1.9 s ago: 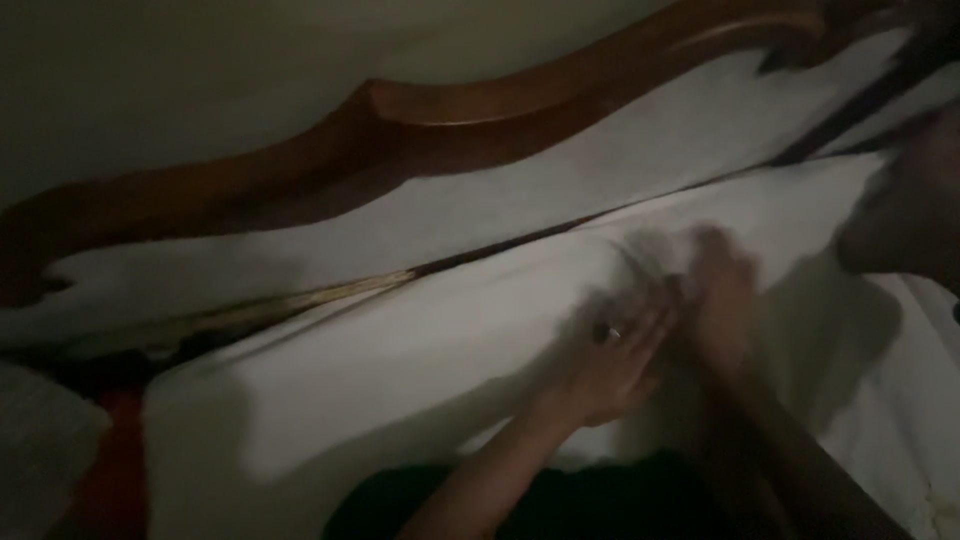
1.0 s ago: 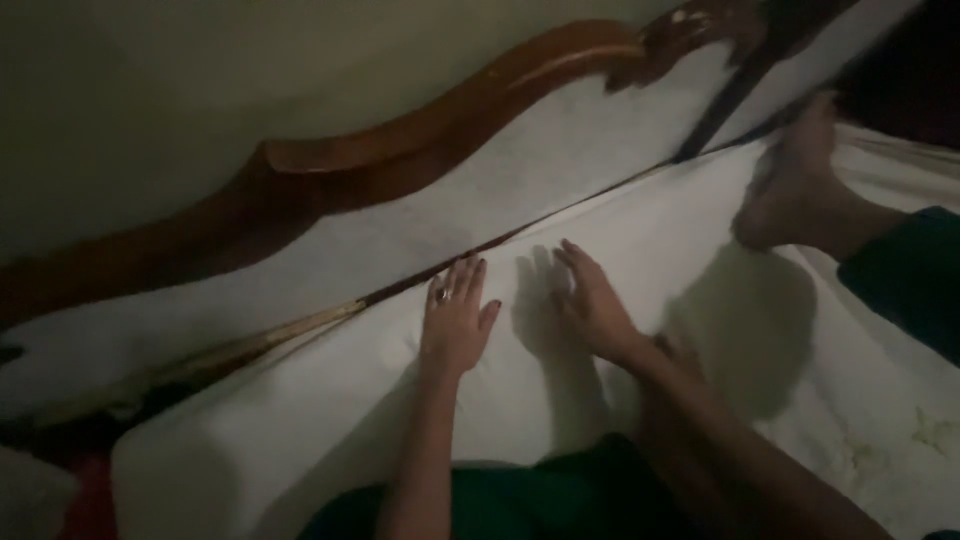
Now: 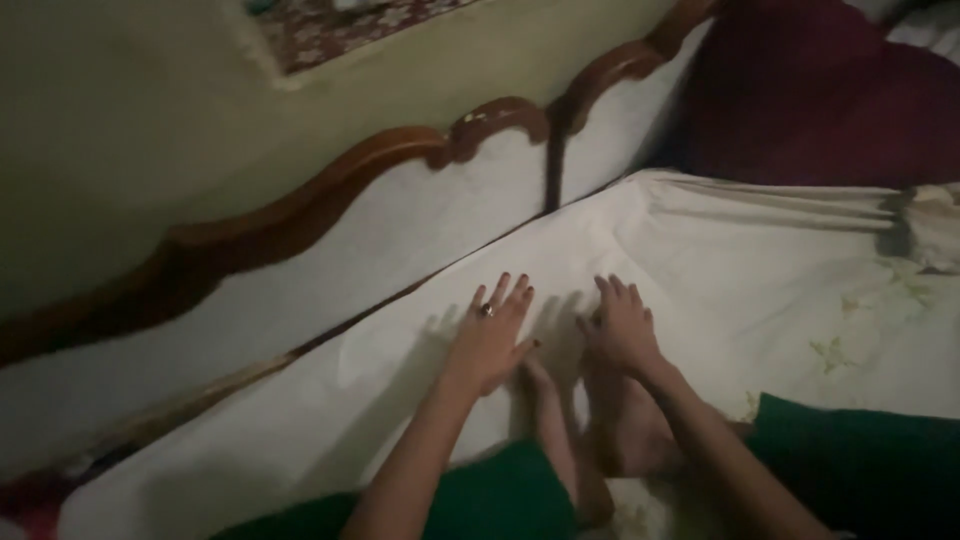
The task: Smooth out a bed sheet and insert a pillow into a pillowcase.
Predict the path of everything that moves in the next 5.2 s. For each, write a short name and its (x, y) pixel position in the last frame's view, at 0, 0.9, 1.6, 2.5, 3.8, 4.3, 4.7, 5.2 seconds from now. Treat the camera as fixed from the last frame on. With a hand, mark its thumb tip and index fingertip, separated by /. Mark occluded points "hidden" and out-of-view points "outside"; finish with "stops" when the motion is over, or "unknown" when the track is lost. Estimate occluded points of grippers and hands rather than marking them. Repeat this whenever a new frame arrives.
white embroidered bed sheet: (660, 337) (745, 333) (801, 341) (827, 337) (821, 320) (815, 301) (766, 314) (757, 307)
left hand: (532, 340)/(525, 285) (643, 244)/(615, 209) (694, 247)/(687, 201) (719, 212)/(725, 171) (636, 246)/(665, 203) (613, 266)/(631, 222) (599, 265)/(602, 218) (594, 255)/(604, 212)
right hand: (579, 322)/(599, 277) (656, 205)/(654, 188) (701, 269)/(688, 225) (726, 251)/(726, 210) (686, 289)/(673, 244) (649, 295)/(636, 251) (618, 215)/(628, 188) (622, 255)/(624, 212)

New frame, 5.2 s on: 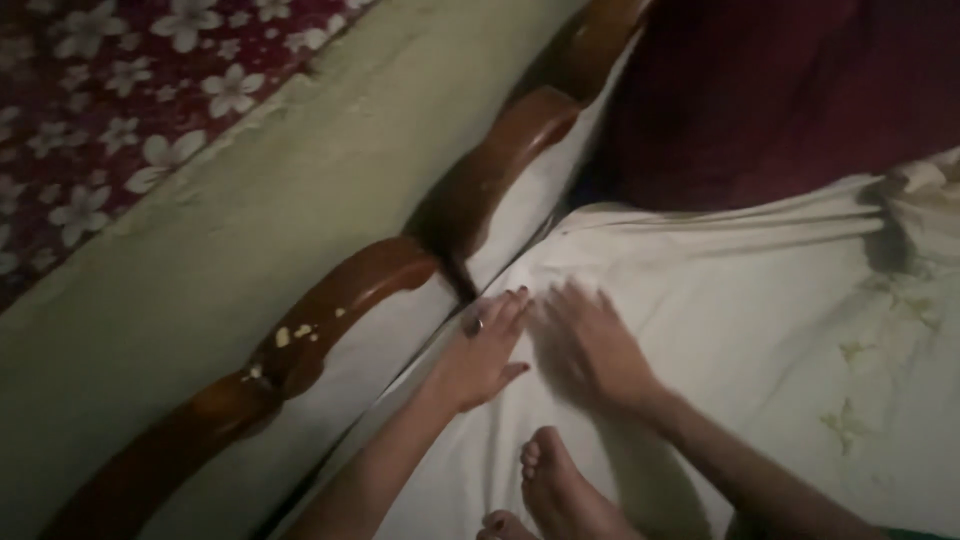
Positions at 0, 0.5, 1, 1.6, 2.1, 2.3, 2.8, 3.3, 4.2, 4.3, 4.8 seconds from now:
maroon pillow: (773, 90) (773, 90) (773, 90) (773, 90) (773, 90) (773, 90) (773, 90) (864, 114) outside outside outside
white embroidered bed sheet: (720, 375) (770, 406) (801, 388) (792, 387) (806, 383) (825, 378) outside stops
left hand: (528, 363)/(523, 303) (564, 355)/(561, 292) (555, 348)/(562, 294) (553, 341)/(539, 283) (551, 341)/(539, 283) (553, 337)/(540, 281) (647, 269)/(609, 208) (696, 217)/(694, 216) (802, 372)/(806, 334) (792, 385)/(808, 337) outside
right hand: (560, 357)/(547, 304) (621, 331)/(625, 280) (698, 331)/(764, 320) (765, 369)/(834, 362) (597, 305)/(613, 257) (619, 338)/(620, 292) (800, 239)/(786, 224) (875, 236)/(862, 219) outside/(955, 314) outside/(955, 342) outside

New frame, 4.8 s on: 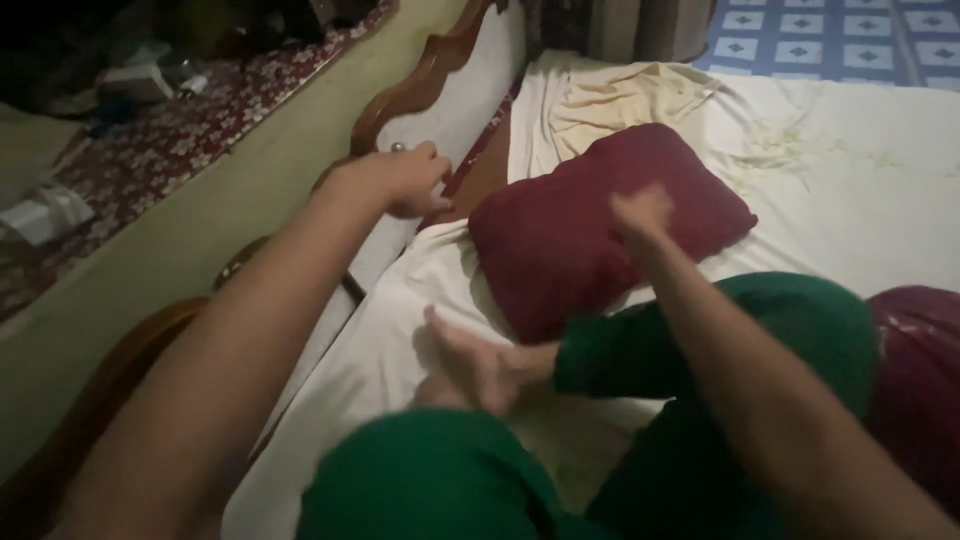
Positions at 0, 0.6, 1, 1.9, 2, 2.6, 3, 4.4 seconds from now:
maroon pillow: (607, 225) (607, 225) (587, 253) (612, 307) (598, 293) (617, 294) stops
pale yellow pillowcase: (622, 105) (622, 105) (622, 105) (622, 105) (622, 105) (544, 101) (541, 125) (506, 143)
left hand: (447, 206)/(441, 168) (482, 215)/(478, 187) (531, 289)/(522, 264) (543, 276)/(535, 254) (542, 271)/(536, 250) (543, 226)/(526, 200) (487, 214)/(494, 197) (464, 218)/(448, 230)
right hand: (610, 194)/(647, 193) (584, 253)/(613, 237) (549, 309)/(610, 324) (578, 217)/(589, 206) (584, 244)/(589, 233) (525, 226)/(513, 214) (604, 186)/(604, 180) (571, 239)/(568, 201)

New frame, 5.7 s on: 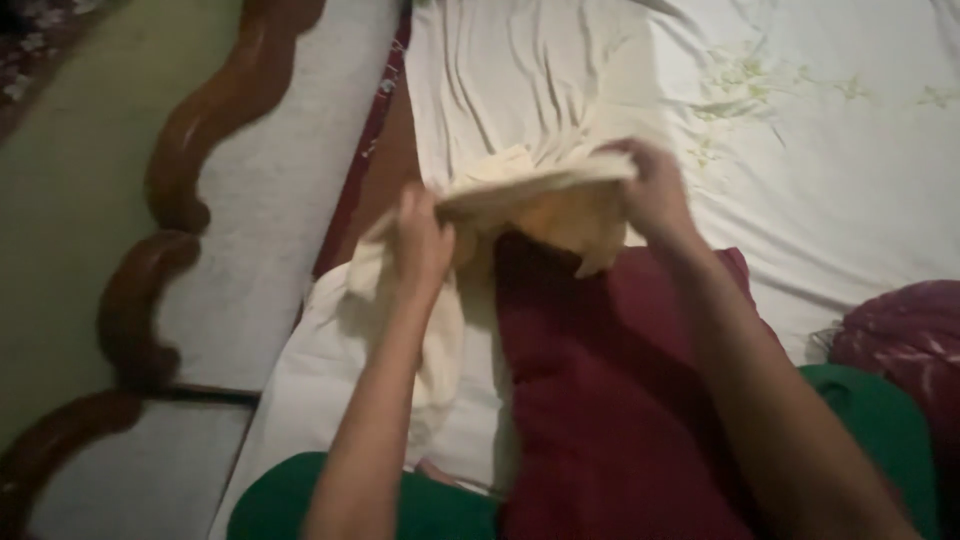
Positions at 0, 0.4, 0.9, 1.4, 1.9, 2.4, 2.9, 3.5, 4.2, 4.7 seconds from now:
maroon pillow: (645, 405) (645, 405) (645, 405) (645, 405) (645, 405) (645, 405) (664, 364) (608, 369) (589, 405) (579, 431)
pale yellow pillowcase: (502, 218) (650, 119) (553, 187) (535, 202) (536, 132) (508, 167) (497, 135) (495, 145) (508, 164) (520, 157)
left hand: (449, 224)/(440, 194) (466, 57)/(461, 22) (520, 289)/(498, 266) (502, 296)/(492, 271) (403, 227)/(400, 210) (459, 283)/(441, 274) (457, 278)/(447, 283) (446, 253)/(442, 252) (414, 235)/(421, 236) (476, 241)/(489, 254)
right hand: (629, 189)/(601, 152) (572, 197)/(580, 161) (588, 218)/(587, 183) (666, 233)/(681, 199) (705, 141)/(693, 76) (618, 226)/(655, 214) (665, 244)/(670, 219) (543, 251)/(557, 232) (491, 357)/(495, 344) (481, 339)/(461, 344)

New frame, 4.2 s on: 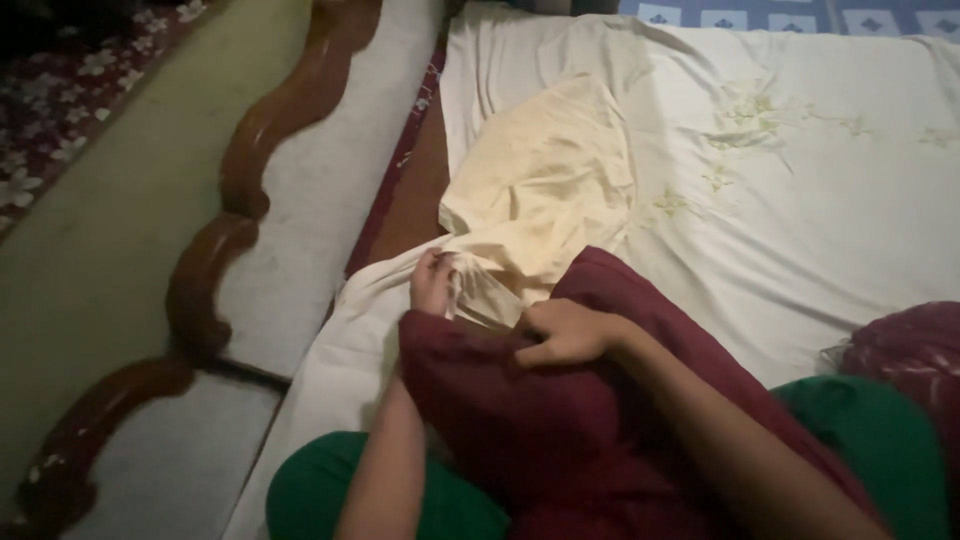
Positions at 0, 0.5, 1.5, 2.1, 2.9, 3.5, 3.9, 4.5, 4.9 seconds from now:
maroon pillow: (607, 420) (599, 438) (584, 455) (602, 421) (606, 424) (614, 421) (621, 407) (619, 426) (628, 416)
pale yellow pillowcase: (537, 195) (551, 189) (565, 192) (574, 203) (550, 196) (539, 198) (568, 204) (572, 223) (572, 224)
left hand: (446, 254)/(452, 255) (506, 262)/(517, 275) (563, 289)/(569, 291) (481, 270)/(494, 277) (446, 268)/(468, 272) (469, 269)/(479, 284) (570, 311)/(572, 311) (540, 328)/(513, 286) (530, 314)/(500, 279)
right hand: (517, 368)/(520, 357) (511, 347)/(492, 351) (576, 300)/(556, 322) (686, 252)/(683, 241) (582, 286)/(598, 275) (501, 326)/(509, 277) (598, 276)/(618, 250) (581, 311)/(583, 274) (673, 316)/(665, 322)

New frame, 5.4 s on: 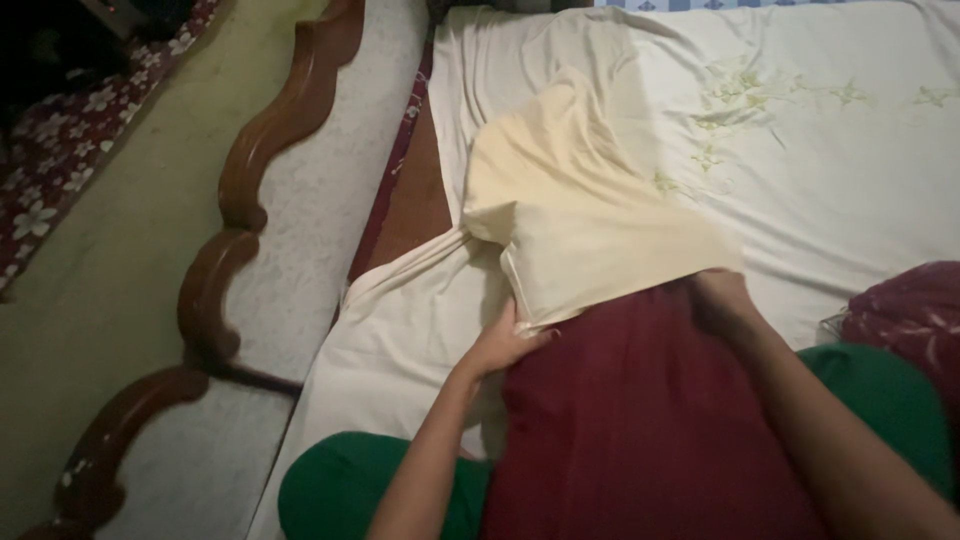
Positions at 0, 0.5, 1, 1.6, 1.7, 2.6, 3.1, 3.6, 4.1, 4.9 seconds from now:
maroon pillow: (638, 408) (638, 408) (619, 392) (626, 388) (628, 392) (634, 401) (603, 407) (591, 414) (594, 402) (564, 392)
pale yellow pillowcase: (578, 210) (569, 202) (571, 201) (578, 191) (582, 196) (588, 223) (567, 222) (552, 220) (555, 221) (536, 226)
left hand: (555, 334)/(532, 287) (509, 307)/(507, 289) (476, 298)/(482, 280) (502, 357)/(505, 350) (511, 325)/(501, 314) (530, 291)/(535, 276) (501, 292)/(499, 284) (513, 296)/(510, 284) (492, 290)/(486, 272) (447, 268)/(442, 240)
right hand: (675, 257)/(669, 248) (645, 248)/(642, 234) (640, 263)/(646, 214) (648, 249)/(664, 238) (641, 259)/(652, 247) (650, 293)/(640, 263) (561, 293)/(560, 288) (574, 294)/(575, 289) (573, 285)/(578, 275) (538, 271)/(539, 271)

